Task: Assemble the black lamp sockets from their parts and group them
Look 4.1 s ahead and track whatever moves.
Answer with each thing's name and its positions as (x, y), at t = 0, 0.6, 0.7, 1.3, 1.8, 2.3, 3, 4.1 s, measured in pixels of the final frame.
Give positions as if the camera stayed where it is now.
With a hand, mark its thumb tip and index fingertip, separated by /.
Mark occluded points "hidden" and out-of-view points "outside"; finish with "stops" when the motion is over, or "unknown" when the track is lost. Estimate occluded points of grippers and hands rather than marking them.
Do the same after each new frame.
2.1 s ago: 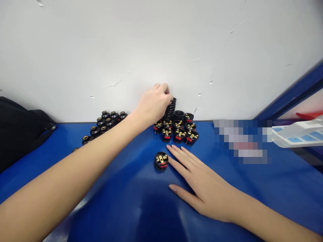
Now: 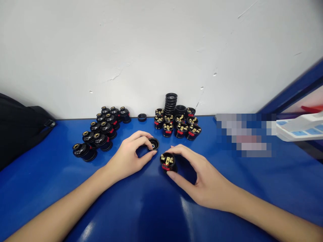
black socket body with red switch: (168, 162) (171, 155) stops
black domed socket cap: (152, 145) (157, 153) (158, 154) (157, 152) (157, 154) (157, 152) (157, 152) (157, 155)
left hand: (154, 151)/(153, 151) (160, 162)/(163, 147) (162, 162)/(165, 149) (160, 161)/(165, 147) (157, 153)/(163, 142) (161, 158)/(165, 141) (159, 158)/(164, 142) (163, 162)/(165, 148)
right hand: (170, 169)/(165, 159) (173, 163)/(173, 151) stops

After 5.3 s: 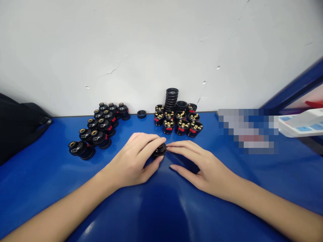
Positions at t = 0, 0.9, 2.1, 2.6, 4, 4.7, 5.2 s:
black socket body with red switch: (160, 152) (123, 120) (120, 120) stops
black domed socket cap: (159, 147) (121, 116) (118, 114) stops
black socket body with red switch: (159, 119) (159, 119) (159, 119) (159, 119) (164, 149) (165, 154) (165, 154)
left hand: (158, 155)/(168, 141) (141, 137)/(135, 128) (159, 169)/(156, 140) (160, 169)/(156, 139) (157, 162)/(155, 136) (157, 162)/(153, 136) (157, 162)/(148, 136)
right hand: (174, 165)/(165, 150) (175, 166)/(165, 154) (173, 169)/(162, 149) (177, 166)/(166, 148) (175, 167)/(162, 152) (178, 133)/(166, 128) (147, 121)/(146, 121)

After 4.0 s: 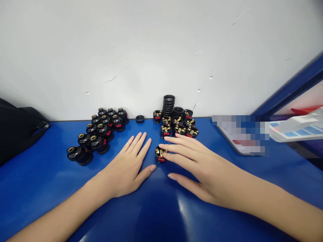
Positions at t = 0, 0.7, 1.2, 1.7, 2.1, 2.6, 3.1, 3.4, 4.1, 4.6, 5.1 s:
black socket body with red switch: (161, 155) (163, 159) (163, 159) (163, 159) (163, 159) (163, 159) (163, 159) (165, 164) (164, 156) (165, 162) (166, 164)
black threaded ring: (140, 118) (140, 118) (140, 118) (142, 122) (148, 132) (156, 141) (177, 158) (178, 158) (175, 157) (174, 163) (176, 164)
left hand: (155, 167)/(153, 141) (155, 167)/(151, 141) (155, 167)/(147, 141) (155, 166)/(146, 140) (154, 166)/(146, 140) (156, 169)/(146, 140) (160, 170)/(160, 140) (159, 169)/(173, 155) (165, 161)/(160, 150) (170, 157)/(162, 161) (168, 172)/(164, 158)
right hand: (172, 172)/(160, 158) (175, 139)/(164, 134) (145, 127)/(144, 126) (143, 130)/(146, 127) (153, 138)/(154, 141) (170, 146)/(160, 150) (183, 163)/(181, 164) (178, 163)/(171, 152) (176, 165)/(174, 153) (177, 165)/(173, 161) (175, 172)/(173, 159)

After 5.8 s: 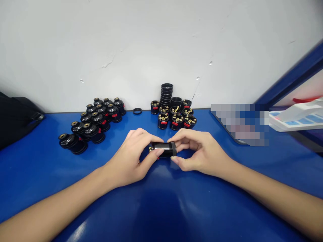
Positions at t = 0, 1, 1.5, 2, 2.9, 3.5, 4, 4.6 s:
left hand: (160, 150)/(164, 146) (159, 152)/(164, 142) (160, 152)/(162, 139) (157, 144)/(161, 136) (161, 154)/(161, 139) (159, 147)/(159, 135) (158, 143)/(161, 134) (166, 157)/(161, 134)

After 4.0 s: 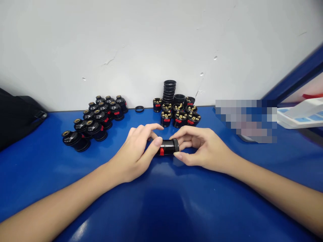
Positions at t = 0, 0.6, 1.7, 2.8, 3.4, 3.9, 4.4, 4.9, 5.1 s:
left hand: (161, 140)/(164, 131) (170, 154)/(165, 130) (163, 145)/(166, 134) (166, 153)/(159, 136) (161, 139)/(166, 140) (167, 154)/(168, 143) (164, 149)/(169, 141) (162, 146)/(164, 131) (164, 148)/(162, 129)
right hand: (173, 158)/(172, 143) (172, 161)/(173, 143) (171, 159)/(173, 144) (173, 156)/(173, 143) (173, 157)/(173, 143) (173, 161)/(173, 144) (171, 160)/(175, 147) (172, 152)/(168, 135) (170, 155)/(167, 141)

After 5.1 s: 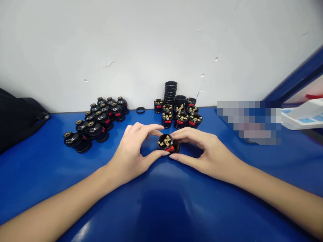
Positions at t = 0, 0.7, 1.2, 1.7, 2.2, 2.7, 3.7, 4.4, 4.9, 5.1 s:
black socket body with red switch: (168, 145) (172, 147) (172, 148) (173, 148) (173, 147) (173, 146) (174, 140) (173, 141) stops
black threaded ring: (174, 146) (170, 152) (170, 152) (171, 153) (171, 152) (171, 150) (183, 140) (182, 141) (179, 142) (178, 141)
black domed socket cap: (171, 85) (171, 85) (170, 83) (174, 80) (153, 128) (157, 141) (161, 140) (160, 140) stops
left hand: (166, 149)/(164, 130) (158, 119)/(162, 109) (166, 83)/(170, 88) (167, 78)/(172, 84) (147, 128)/(150, 131) (155, 146)/(155, 130) (157, 141)/(160, 137) (158, 138)/(159, 136) (160, 141)/(161, 139) (160, 143)/(161, 138)
right hand: (172, 156)/(169, 142) (171, 158)/(172, 150) (171, 156)/(172, 149) (171, 156)/(173, 148) (172, 157)/(172, 149) (171, 154)/(169, 141) (176, 146)/(172, 135) (176, 148)/(173, 136) (175, 152)/(170, 137) (176, 149)/(170, 135)

